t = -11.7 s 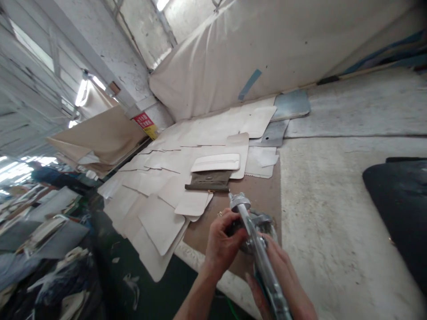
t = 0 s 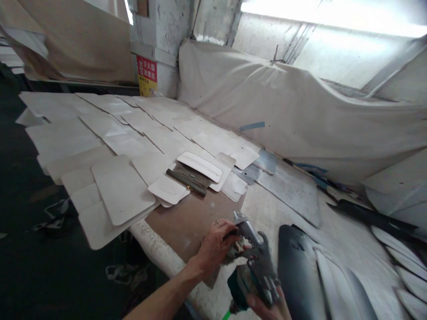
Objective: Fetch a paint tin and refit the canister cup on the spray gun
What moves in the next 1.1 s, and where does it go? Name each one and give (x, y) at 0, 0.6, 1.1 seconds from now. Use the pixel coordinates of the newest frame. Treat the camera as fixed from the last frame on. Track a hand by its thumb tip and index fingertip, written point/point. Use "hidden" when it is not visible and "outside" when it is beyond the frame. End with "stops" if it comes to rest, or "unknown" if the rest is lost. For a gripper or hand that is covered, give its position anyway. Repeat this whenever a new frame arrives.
left hand: (239, 238)/(242, 234) (245, 245)/(244, 236) (239, 244)/(242, 236)
right hand: (256, 293)/(254, 257) (239, 243)/(234, 230) unknown

